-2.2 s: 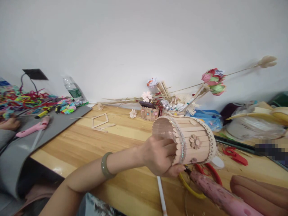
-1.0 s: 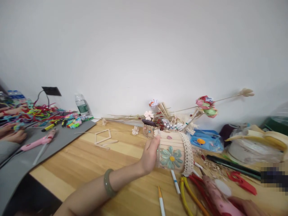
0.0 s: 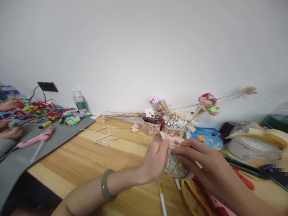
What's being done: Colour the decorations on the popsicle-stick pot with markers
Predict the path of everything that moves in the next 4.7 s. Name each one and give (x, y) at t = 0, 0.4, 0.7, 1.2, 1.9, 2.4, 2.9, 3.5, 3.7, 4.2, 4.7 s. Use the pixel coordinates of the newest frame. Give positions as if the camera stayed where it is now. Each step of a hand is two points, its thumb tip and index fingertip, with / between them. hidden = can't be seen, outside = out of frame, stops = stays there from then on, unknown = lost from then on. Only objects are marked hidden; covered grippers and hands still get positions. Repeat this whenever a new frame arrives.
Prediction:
decorated popsicle-stick pot: (175, 157) (175, 157) (175, 156) (178, 154) (179, 151) (179, 157) (181, 169) (184, 166) (184, 161) (194, 152) (177, 138)
left hand: (167, 137)/(173, 152) (166, 137)/(172, 154) (166, 136)/(176, 149) (167, 135)/(183, 147) (163, 135)/(177, 143) (163, 132)/(177, 139) (176, 134)/(180, 155) (174, 136)/(175, 153) (167, 128)/(169, 133) (183, 148)/(179, 153) (181, 157)/(169, 154)
right hand: (181, 154)/(172, 154) (181, 153)/(172, 154) (185, 155)/(175, 150) (190, 171)/(181, 168) (200, 177)/(191, 169) (191, 178)/(198, 146) (183, 180)/(192, 144) (188, 179)/(196, 144) (183, 173)/(203, 145) (180, 164)/(218, 144) (207, 172)/(202, 162)

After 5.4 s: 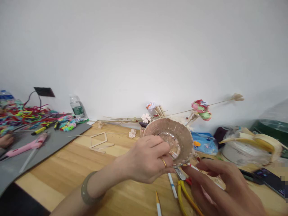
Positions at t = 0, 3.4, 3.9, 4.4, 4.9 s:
decorated popsicle-stick pot: (171, 143) (155, 150) (158, 153) (159, 157) (174, 177)
white marker with orange tip: (159, 207) (159, 207) (180, 202) (208, 195) (223, 166)
left hand: (178, 172)/(166, 164) (155, 132)/(144, 140) (158, 137)/(148, 145) (162, 141)/(150, 148) (174, 157)/(158, 165)

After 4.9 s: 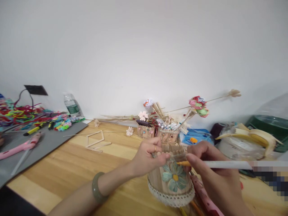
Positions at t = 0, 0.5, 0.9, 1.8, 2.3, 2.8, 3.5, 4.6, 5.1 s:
decorated popsicle-stick pot: (171, 176) (173, 180) (172, 179) (172, 179) (172, 176) (171, 173) (169, 169) (169, 171) (167, 165)
white marker with orange tip: (220, 164) (225, 180) (223, 179) (225, 179) (227, 180) (227, 181) (224, 180) (224, 170) (204, 166)
left hand: (171, 155)/(155, 164) (173, 158)/(157, 167) (172, 158)/(155, 165) (171, 158)/(154, 165) (175, 163)/(155, 168) (175, 166)/(155, 169) (175, 168)/(157, 169) (174, 166)/(156, 167) (165, 149)/(149, 158)
right hand: (187, 153)/(196, 165) (187, 155)/(204, 177) (186, 155)/(204, 176) (188, 157)/(206, 176) (190, 157)/(209, 179) (188, 158)/(208, 180) (189, 157)/(207, 182) (187, 153)/(206, 174) (182, 158)/(184, 143)

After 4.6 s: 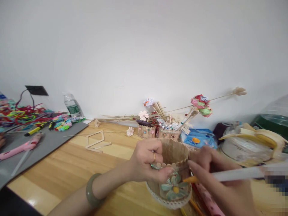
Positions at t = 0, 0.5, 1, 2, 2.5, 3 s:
decorated popsicle-stick pot: (170, 175) (168, 168) (166, 166) (168, 163) (158, 139) (161, 136)
white marker with orange tip: (230, 175) (208, 170) (202, 169) (245, 158) (170, 184) (139, 195)
left hand: (176, 169)/(156, 170) (166, 152)/(149, 161) (166, 153)/(149, 161) (161, 146)/(146, 155) (146, 124)/(142, 139) (146, 124)/(146, 139)
right hand: (189, 156)/(211, 179) (184, 160)/(186, 145) (180, 163)/(182, 142) (221, 153)/(218, 144) unknown

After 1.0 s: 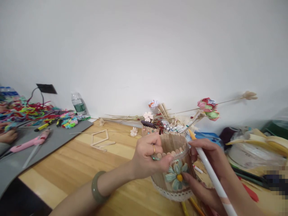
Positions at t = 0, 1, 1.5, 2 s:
decorated popsicle-stick pot: (173, 168) (176, 166) (164, 141) (167, 137)
white marker with orange tip: (212, 173) (259, 164) (177, 186) (143, 196)
left hand: (173, 155)/(155, 162) (169, 147)/(153, 155) (152, 125)/(148, 140) (153, 125)/(152, 141)
right hand: (187, 166)/(190, 145) (232, 158)/(229, 149) unknown

